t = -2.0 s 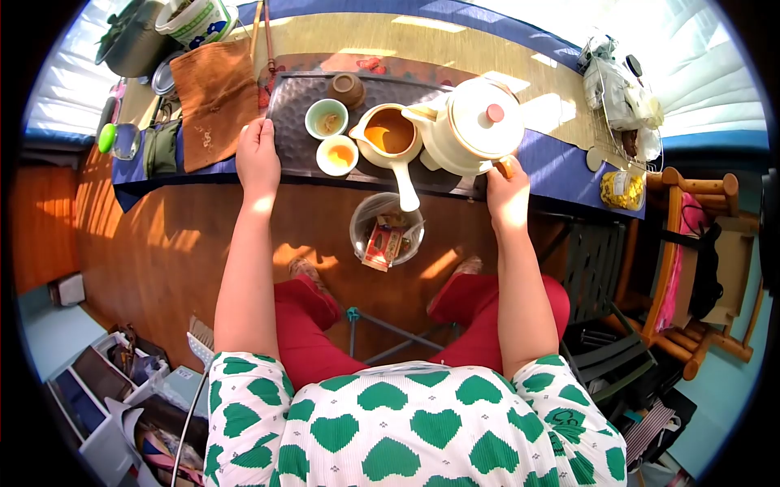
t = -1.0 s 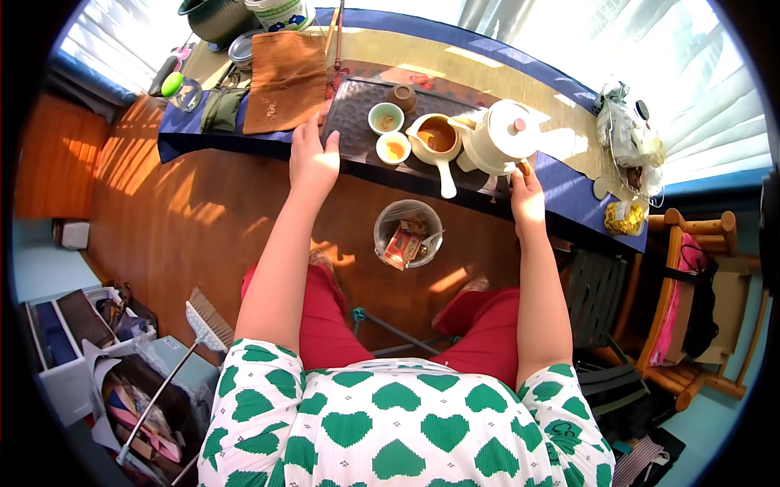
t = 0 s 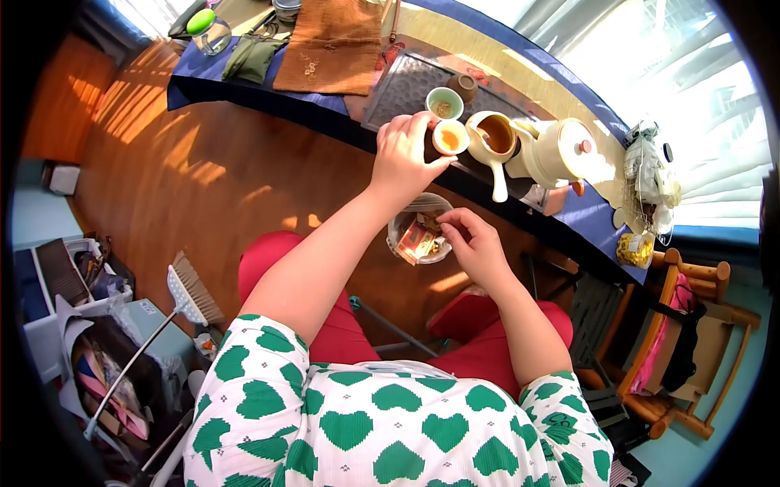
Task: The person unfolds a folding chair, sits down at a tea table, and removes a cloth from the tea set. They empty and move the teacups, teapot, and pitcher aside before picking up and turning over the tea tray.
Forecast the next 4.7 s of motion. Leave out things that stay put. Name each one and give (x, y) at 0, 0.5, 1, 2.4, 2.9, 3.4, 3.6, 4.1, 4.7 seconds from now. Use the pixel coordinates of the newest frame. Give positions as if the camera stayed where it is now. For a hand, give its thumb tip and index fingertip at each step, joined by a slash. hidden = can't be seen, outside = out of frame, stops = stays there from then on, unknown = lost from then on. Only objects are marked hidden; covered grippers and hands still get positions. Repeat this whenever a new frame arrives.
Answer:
small white teacup: (450, 138) (457, 181) (472, 240) (450, 234) (460, 241) (489, 238) (490, 243) (539, 258) (602, 214)
pale green teacup: (444, 105) (444, 105) (444, 105) (444, 105) (434, 116) (432, 227) (442, 232) (469, 240) (590, 204)
left hand: (450, 158)/(436, 121) (454, 204)/(457, 159) (456, 250)/(492, 214) (436, 137)/(421, 118) (455, 140)/(436, 101) (435, 243)/(447, 218) (438, 244)/(457, 226) (484, 260)/(486, 230) (596, 222)/(609, 194)
right hand: (447, 227)/(443, 220) (487, 227)/(477, 205) (495, 237)/(465, 218) (463, 231)/(454, 223) (474, 238)/(463, 230) (490, 253)/(492, 232) (491, 259)/(494, 236) (542, 280)/(543, 241) (605, 222)/(623, 212)

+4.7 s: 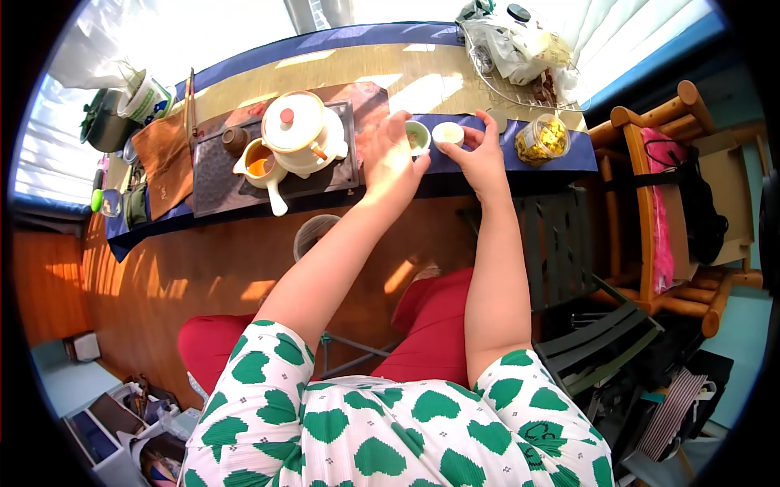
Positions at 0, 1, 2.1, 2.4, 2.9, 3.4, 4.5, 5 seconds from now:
cream side-handled pitcher: (261, 164) (261, 164) (324, 247) (342, 228) (332, 231) (328, 243) (304, 257) (301, 256)
left hand: (424, 153)/(406, 117) (238, 243)/(233, 237) (207, 222)/(207, 218) (210, 226)/(209, 221) (213, 226)/(213, 224) (215, 227)/(216, 224) (234, 235)/(235, 234) (231, 233)/(233, 232)
right hand: (442, 144)/(475, 114) (285, 193)/(282, 214) (340, 264)/(350, 268) (357, 251)/(365, 248) (355, 248)/(359, 244) (365, 245)/(352, 237) (330, 243)/(325, 242) (333, 246)/(330, 244)

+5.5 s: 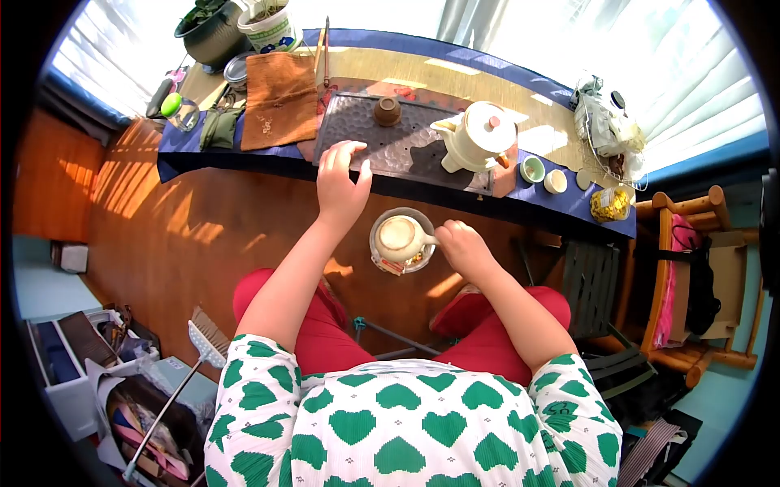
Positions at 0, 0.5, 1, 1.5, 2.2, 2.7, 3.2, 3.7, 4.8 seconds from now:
cream side-handled pitcher: (400, 237) (425, 229) (568, 212) (585, 200) (579, 191) stops
brown clay teacup: (388, 111) (383, 106) (518, 221) (568, 149) (555, 146) stops
cream teapot with stand: (479, 136) (479, 136) (479, 136) (479, 136) (479, 136) (479, 136) (483, 130) (540, 106) (534, 120)
left hand: (366, 165)/(362, 149) (394, 111)/(384, 91) (528, 240)/(523, 201) (580, 157)/(577, 138) (583, 188)/(591, 167) (436, 166)/(432, 143) (477, 119)/(463, 116) (543, 92)/(530, 91) (397, 190)/(398, 191)
right hand: (445, 243)/(445, 240) (465, 252)/(470, 245) (572, 249)/(567, 259) (588, 220)/(584, 226) (594, 223)/(568, 229) (527, 171)/(510, 166) (500, 135)/(492, 136) (552, 107)/(540, 113) (505, 179)/(506, 178)

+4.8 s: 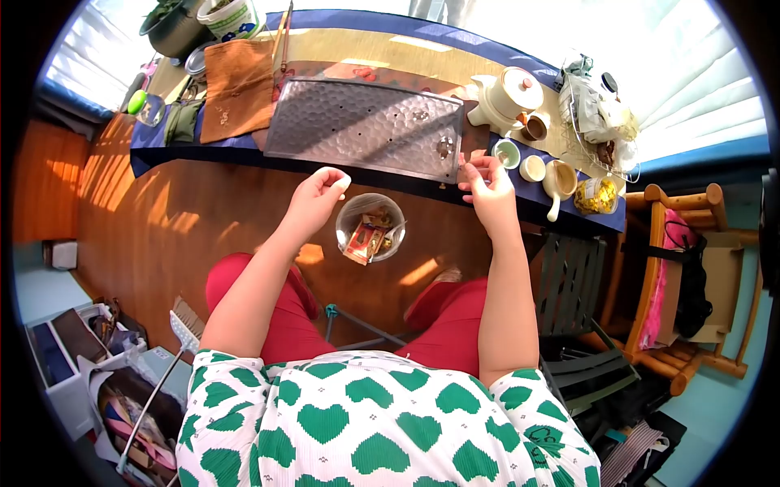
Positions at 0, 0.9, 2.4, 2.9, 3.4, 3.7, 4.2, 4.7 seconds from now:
dark rectangular tea tray: (366, 125) (366, 125) (353, 136) stops
small lined trash bin: (370, 228) (370, 228) (370, 228) (370, 228) (370, 228) (370, 228) (374, 229) (383, 242)
left hand: (346, 180)/(349, 180) (346, 163)/(358, 163) (331, 159)/(339, 166) (332, 167)/(338, 174) (349, 175)/(361, 178) (333, 201)/(336, 195) (350, 231)/(349, 217) (352, 248)/(356, 231)
right hand: (469, 166)/(470, 164) (454, 178)/(453, 170) (423, 193)/(432, 176) (417, 213)/(421, 193) (407, 210)/(410, 194) (407, 210)/(409, 193) (411, 212)/(410, 195) (414, 220)/(417, 195)

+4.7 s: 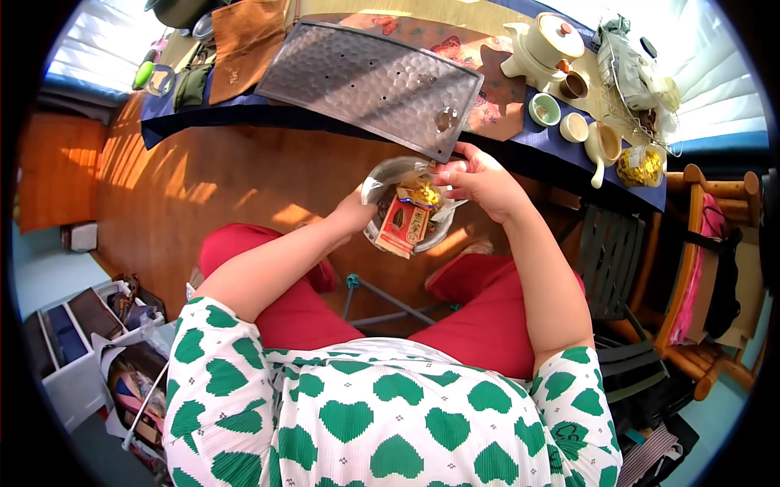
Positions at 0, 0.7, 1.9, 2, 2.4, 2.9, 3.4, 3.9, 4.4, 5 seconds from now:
small lined trash bin: (408, 205) (410, 203) (406, 191) stops
left hand: (373, 212)/(379, 193) (378, 209)/(385, 176) (377, 201)/(382, 170) stops
right hand: (442, 174)/(446, 148) (436, 167)/(442, 152) (431, 164)/(444, 155) (431, 163)/(440, 151) (428, 165)/(441, 150) (441, 177)/(449, 156) (441, 172)/(436, 158) (441, 172)/(431, 149) (440, 169)/(439, 158) (435, 165)/(442, 151)

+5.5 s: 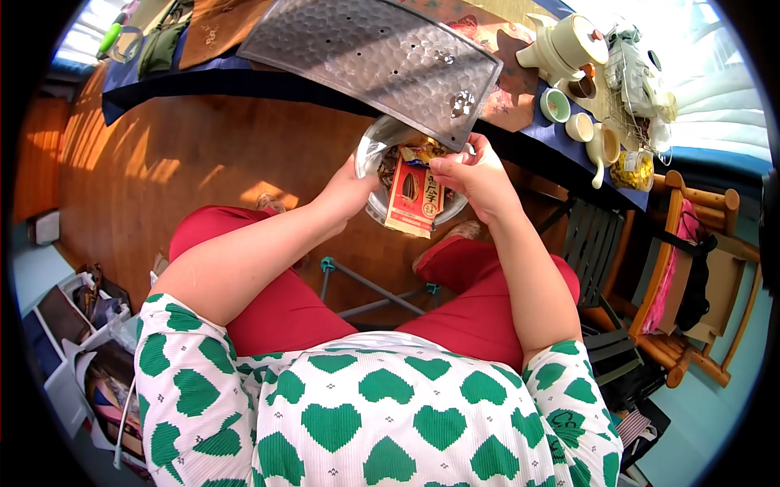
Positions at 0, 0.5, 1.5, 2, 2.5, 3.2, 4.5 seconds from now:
right hand: (438, 161)/(455, 140) (463, 170)/(471, 149) (463, 168)/(467, 157) (485, 159)/(482, 147) (506, 117)/(513, 107) (472, 127)/(480, 117) (454, 148)/(468, 114)

